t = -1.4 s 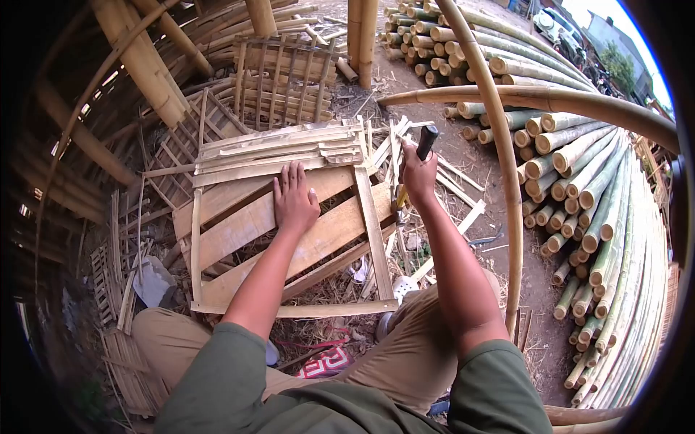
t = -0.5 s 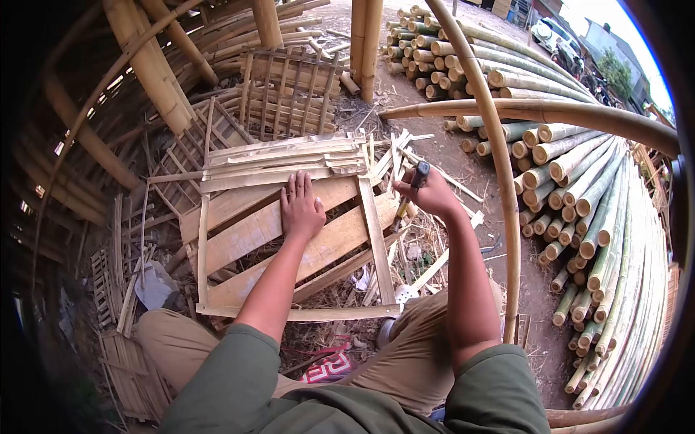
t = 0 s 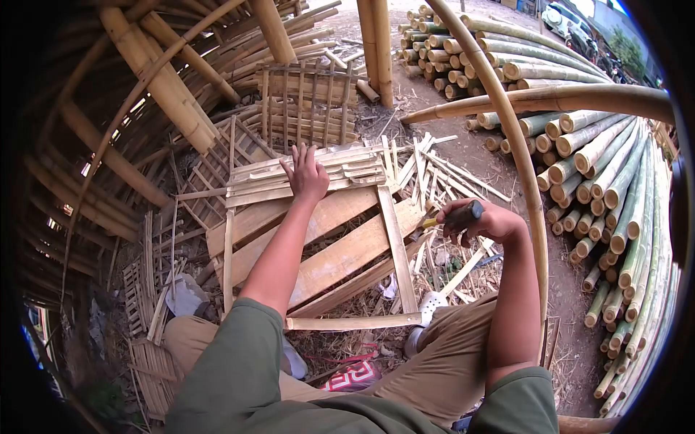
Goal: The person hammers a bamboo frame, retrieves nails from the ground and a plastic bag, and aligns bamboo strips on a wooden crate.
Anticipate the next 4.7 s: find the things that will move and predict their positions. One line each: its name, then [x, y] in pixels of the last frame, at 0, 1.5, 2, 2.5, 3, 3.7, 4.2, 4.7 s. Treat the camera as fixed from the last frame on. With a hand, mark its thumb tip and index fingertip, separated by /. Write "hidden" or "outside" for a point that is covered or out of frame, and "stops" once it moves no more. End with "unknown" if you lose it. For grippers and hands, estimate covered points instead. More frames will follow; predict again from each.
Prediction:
yellow-handled claw hammer: [440, 219] [434, 171] [430, 166] [419, 147] [393, 178] [398, 169] [411, 154] [414, 155]
right hand: [465, 236]/[444, 221] [439, 198]/[446, 165] [438, 192]/[444, 161] [424, 179]/[435, 155] [404, 200]/[413, 214] [409, 194]/[416, 209] [420, 176]/[423, 192] [424, 179]/[427, 196]

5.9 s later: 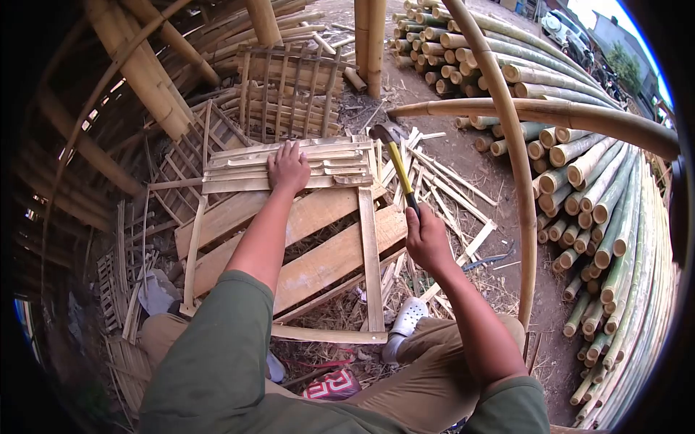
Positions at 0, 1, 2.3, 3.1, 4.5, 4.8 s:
yellow-handled claw hammer: [402, 176] [408, 179] [318, 199] [153, 274] [135, 313] [162, 331]
bamboo frame with slats: [288, 188] [287, 185] [197, 229] [139, 304] [141, 298] [141, 298]
left hand: [303, 154]/[295, 141] [295, 146]/[290, 134] [138, 275]/[142, 275] [116, 353]/[118, 356] [138, 319]/[151, 314] [162, 324]/[166, 327]
right hand: [409, 207]/[413, 217] [413, 201]/[419, 217] [310, 258]/[321, 247] [173, 299]/[179, 292] [162, 351]/[161, 335] [289, 208]/[306, 201]

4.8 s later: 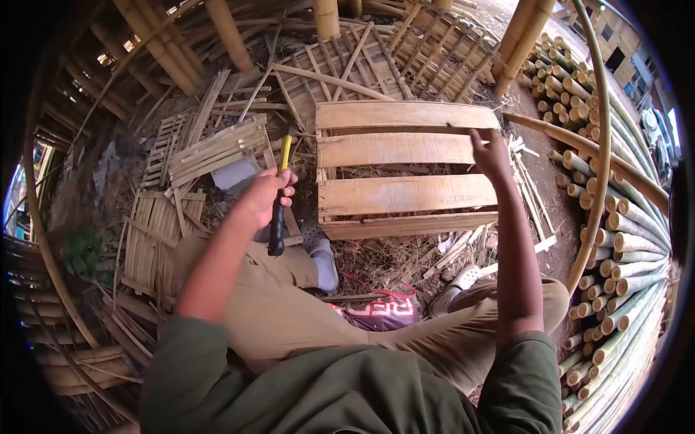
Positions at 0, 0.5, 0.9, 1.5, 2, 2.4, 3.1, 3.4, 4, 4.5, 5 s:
yellow-handled claw hammer: [282, 179] [325, 179] [386, 209] [231, 172] [202, 155] [172, 148] [485, 93] [463, 82] [448, 90] [440, 86] [438, 90]
slatted wooden crate: [407, 166] [411, 164] [397, 146] [336, 104] [293, 91] [306, 89] [321, 80] [323, 78] [338, 94] stops
left hand: [289, 171]/[291, 175] [349, 196]/[334, 184] [385, 215]/[378, 205] [245, 173]/[233, 158] [224, 157]/[211, 144] [206, 80]/[207, 99] [490, 97]/[483, 94] [478, 94]/[470, 90] [445, 91]/[459, 94] [433, 88]/[444, 92] [439, 98]/[438, 92]
right hand: [471, 132]/[478, 135] [517, 178]/[516, 188] [510, 122]/[518, 132] [453, 95]/[496, 90] [405, 110]/[439, 101] [388, 108]/[418, 98] [405, 130]/[424, 103] [409, 132]/[422, 108] [428, 177]/[427, 176] [421, 154]/[419, 154] [419, 152]/[417, 153]

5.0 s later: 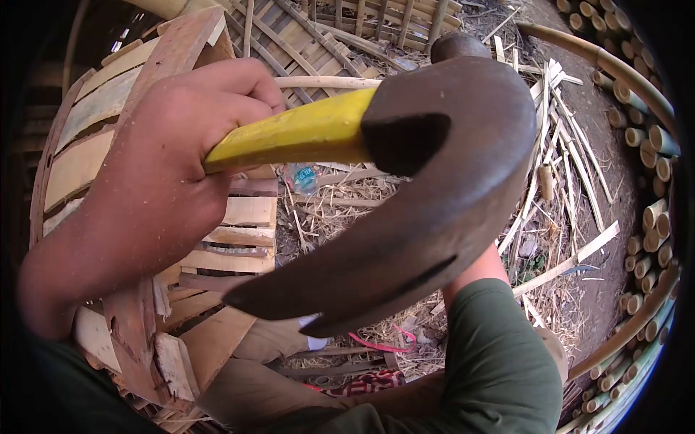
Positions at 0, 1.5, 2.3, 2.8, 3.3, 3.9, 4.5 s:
yellow-handled claw hammer: [271, 136] [285, 128] [305, 147] [302, 142] [292, 135] [271, 149] [271, 155]
small metal nails: hidden [329, 151] [303, 192] hidden hidden hidden hidden
left hand: [282, 172]/[275, 141] [283, 163]/[297, 132] [283, 173]/[273, 164] [284, 167]/[272, 157] [289, 151]/[289, 148] [302, 167]/[292, 160] [296, 178]/[300, 159]
right hand: [403, 125]/[401, 127] [330, 170]/[334, 100] [311, 186]/[321, 111] [329, 176]/[332, 142] [388, 152]/[387, 131] [307, 185]/[303, 162] [345, 158]/[336, 124]

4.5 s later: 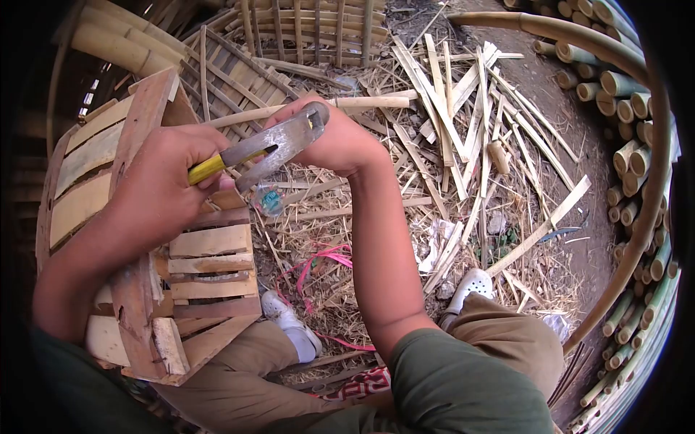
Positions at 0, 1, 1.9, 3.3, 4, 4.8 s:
bunch of loose bamboo strips: [426, 98] [424, 92] [452, 97] stops
left hand: [225, 182]/[225, 168] [217, 170]/[209, 166] [225, 177]/[221, 148] [223, 179]/[221, 148] [224, 183]/[225, 152] [227, 181]/[220, 147]
right hand: [260, 163]/[254, 141] [441, 150]/[430, 140] [448, 146]/[445, 132] [430, 148]/[429, 151] [432, 150]/[429, 151] [435, 137]/[435, 132]

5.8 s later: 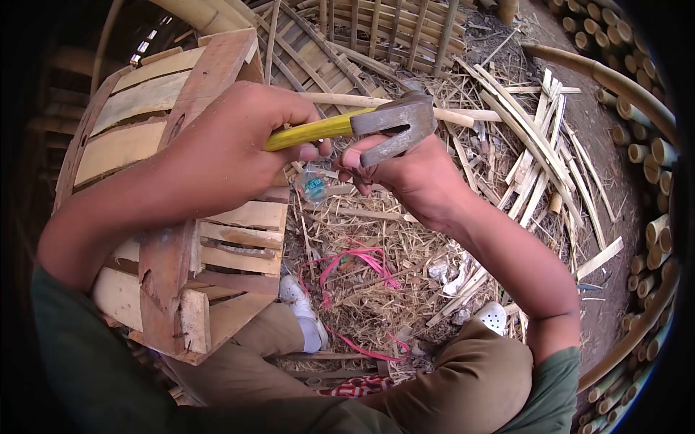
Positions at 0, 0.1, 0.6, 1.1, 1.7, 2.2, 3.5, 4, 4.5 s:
yellow-handled claw hammer: [302, 133] [300, 132] [306, 139] [305, 137] [328, 123] [328, 125] [310, 126] [315, 129] [316, 130]
left hand: [303, 149]/[314, 146] [300, 148]/[310, 141] [300, 162]/[306, 154] [299, 153]/[305, 147] [291, 136]/[297, 134] [293, 138]/[296, 139] [289, 151]/[309, 144] [295, 166]/[289, 117] [289, 164]/[287, 109]
right hand: [344, 159]/[343, 148] [337, 165]/[339, 150] [330, 181]/[324, 171] [341, 173]/[339, 164] [369, 193]/[359, 194] [357, 206]/[356, 207] [419, 207]/[418, 204] [416, 227]/[415, 227] [416, 225]/[421, 228]

